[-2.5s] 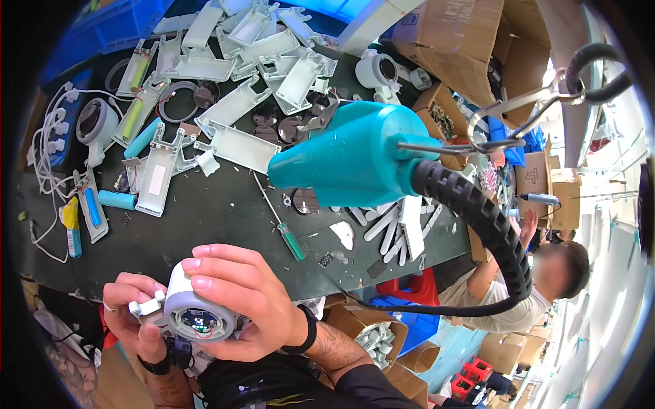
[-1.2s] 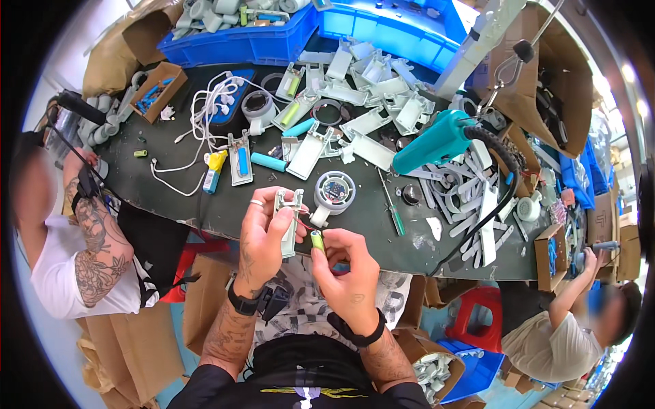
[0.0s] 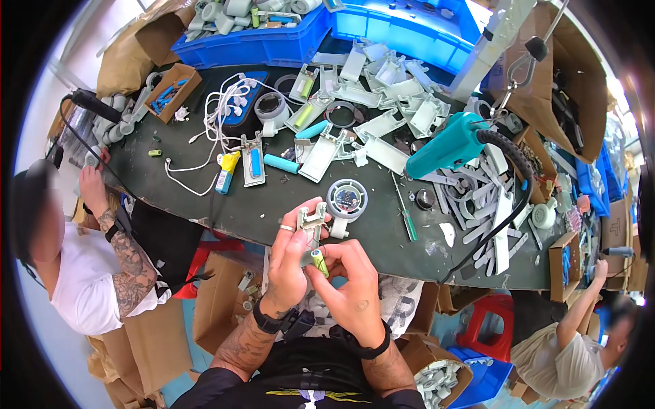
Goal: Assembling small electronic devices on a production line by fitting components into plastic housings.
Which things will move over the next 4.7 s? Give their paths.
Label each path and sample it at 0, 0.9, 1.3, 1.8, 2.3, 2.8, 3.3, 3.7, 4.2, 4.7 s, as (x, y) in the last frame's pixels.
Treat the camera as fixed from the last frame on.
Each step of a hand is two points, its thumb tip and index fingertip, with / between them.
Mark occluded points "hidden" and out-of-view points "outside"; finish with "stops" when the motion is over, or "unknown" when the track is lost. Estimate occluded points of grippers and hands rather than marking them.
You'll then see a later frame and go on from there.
small white fan with wired open handle (first): (332, 212) (334, 209) (334, 209) (331, 212) (336, 211) (326, 215) (332, 220) (344, 223) (321, 248) (324, 253)
green cylindrical battery: (319, 263) (314, 243) (314, 241) (305, 246) (310, 240) (302, 233) (295, 233) (303, 232) hidden hidden
left hand: (298, 231)/(316, 201) (298, 232)/(314, 201) (295, 232)/(313, 204) (302, 234)/(310, 201) (309, 237)/(315, 206) (302, 230)/(306, 196) (312, 230)/(300, 214) (316, 237)/(305, 213) (283, 256)/(275, 231) (288, 263)/(279, 235)
right hand: (311, 271)/(321, 250) (310, 250)/(325, 244) (308, 249)/(324, 249) (311, 258)/(322, 246) (309, 257)/(329, 254) (340, 223)/(368, 183) (337, 235)/(367, 186) (339, 242)/(379, 192) (315, 273)/(358, 226) (317, 279)/(367, 226)

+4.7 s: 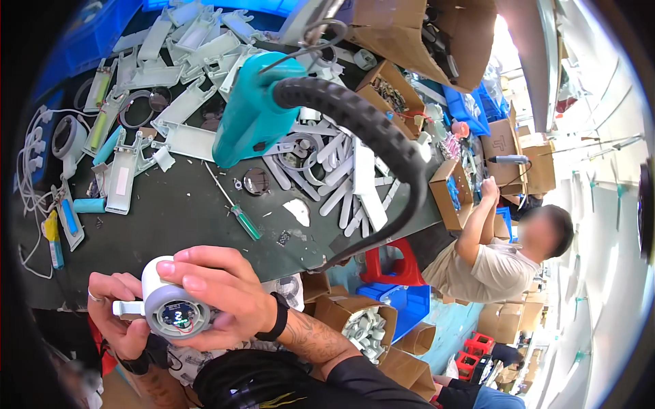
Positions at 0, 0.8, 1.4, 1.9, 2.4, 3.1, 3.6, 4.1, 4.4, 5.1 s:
small white fan with wired open handle (first): (167, 301) (166, 290) (164, 298) (159, 293) (176, 277) (177, 276) (177, 250) (180, 262) (174, 263) (117, 374)
left hand: (143, 325)/(123, 291) (140, 311)/(120, 284) (138, 317)/(120, 288) (135, 311)/(117, 284) (154, 304)/(131, 280) (155, 295)/(134, 274) (156, 292)/(138, 268) (168, 299)/(144, 281) (150, 292)/(130, 272) (119, 374)/(112, 370)
right hand: (178, 332)/(181, 272) (175, 321)/(182, 261) (175, 327)/(178, 273) (171, 322)/(175, 267) (184, 299)/(191, 236) (181, 302)/(190, 255) (198, 272)/(212, 196) (187, 281)/(196, 227) (184, 286)/(183, 217) (177, 274)/(172, 239)

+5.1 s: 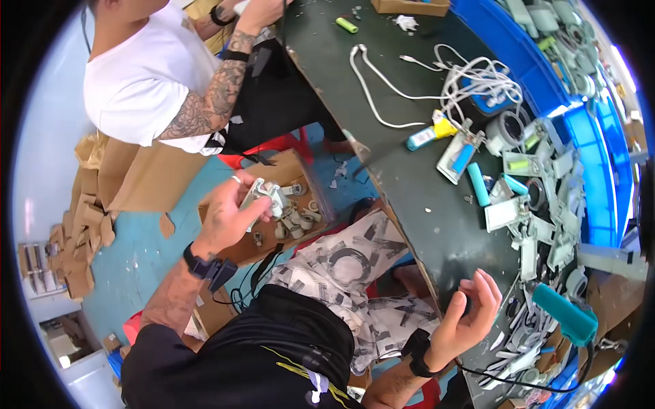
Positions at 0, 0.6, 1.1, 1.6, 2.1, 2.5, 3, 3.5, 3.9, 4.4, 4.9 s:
small white fan with wired open handle (first): (266, 198) (283, 227) (297, 224) hidden hidden hidden hidden hidden hidden hidden hidden
cardboard box of white fans: (354, 402) (354, 402) (354, 402) (354, 402) (354, 402) (354, 402) (345, 399) (346, 385) (343, 379) stops
small white fan with wired open handle (second): hidden hidden hidden hidden hidden hidden hidden hidden hidden (363, 381) outside
left hand: (267, 201)/(265, 190) (281, 228)/(277, 229) (288, 212)/(291, 215) (390, 184)/(399, 189) (451, 201)/(452, 196) (454, 189)/(454, 181) (458, 207)/(459, 197) (460, 204)/(461, 195) (459, 202)/(460, 191) (459, 217)/(459, 210) (456, 226)/(458, 220)
right hand: (458, 290)/(477, 274) (465, 281)/(470, 273) (450, 281)/(458, 275) (374, 314)/(379, 321) (333, 388)/(334, 391) (342, 390)/(336, 391) (360, 371)/(351, 372) (346, 346)/(338, 351) (363, 363)/(354, 362) (370, 375)/(364, 386) outside

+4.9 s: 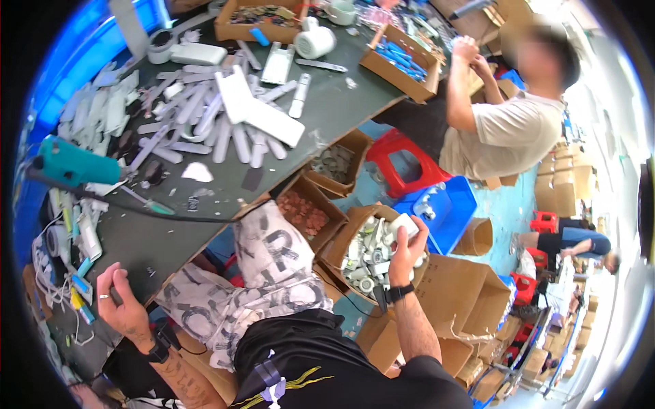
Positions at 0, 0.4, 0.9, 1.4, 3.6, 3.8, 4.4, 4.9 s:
small white fan with wired open handle (second): (403, 231) (210, 293) (132, 266) (125, 243) (132, 258) (130, 257) (124, 255) (121, 258)
left hand: (118, 273)/(117, 267) (224, 304)/(193, 292) (133, 302)/(129, 292) (111, 272)/(117, 263) (127, 281)/(119, 276) (121, 280)/(116, 275) (108, 286)/(109, 260) (108, 293)/(103, 254)
right hand: (401, 228)/(410, 219) (204, 314)/(198, 240) (139, 275)/(123, 218) (131, 257)/(127, 193) (147, 267)/(119, 216) (149, 261)/(116, 212) (146, 253)/(118, 206) (142, 241)/(117, 210)

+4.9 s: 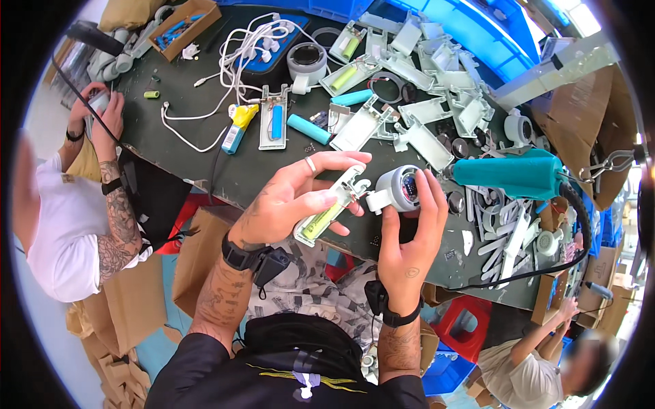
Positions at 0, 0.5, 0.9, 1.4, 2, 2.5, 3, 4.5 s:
small white fan with wired open handle (second): (372, 196) (374, 198) (375, 199) (374, 198) (375, 200) (382, 195) (379, 200) (355, 186)
left hand: (330, 196)/(359, 164) (338, 205)/(360, 174) (338, 210)/(360, 180) (336, 202)/(356, 172) (342, 205)/(355, 187) (343, 205)/(351, 200) (347, 215)/(356, 201) (327, 197)/(326, 194)
right hand: (391, 210)/(418, 175) (350, 207)/(359, 199) (350, 211)/(360, 208) (354, 212)/(369, 207) (361, 209)/(370, 198) (360, 213)/(367, 205) (357, 219)/(367, 215) (339, 204)/(350, 203)

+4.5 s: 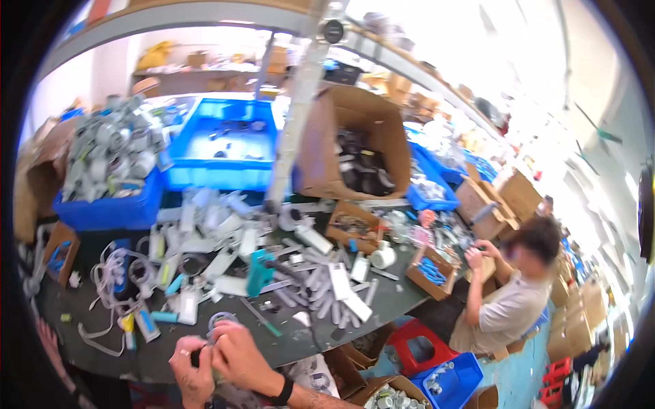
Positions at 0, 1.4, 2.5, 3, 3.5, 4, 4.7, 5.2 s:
small white fan with wired open handle (second): (218, 332) (234, 330) (234, 330) (233, 332) (227, 330) (231, 338) (231, 333) (229, 331)
left hand: (207, 347)/(205, 346) (227, 348)/(217, 328) (225, 343)/(222, 331) (227, 342)/(224, 334) (228, 333)/(225, 329) (231, 334)/(229, 329) (221, 346)/(220, 340) (222, 347)/(217, 341)
right hand: (217, 348)/(220, 344) (239, 337)/(244, 335) (228, 340)/(231, 335) (227, 342)/(230, 339) (217, 336)/(231, 340) (220, 342)/(229, 335) (230, 347)/(230, 345) (229, 348)/(231, 348)

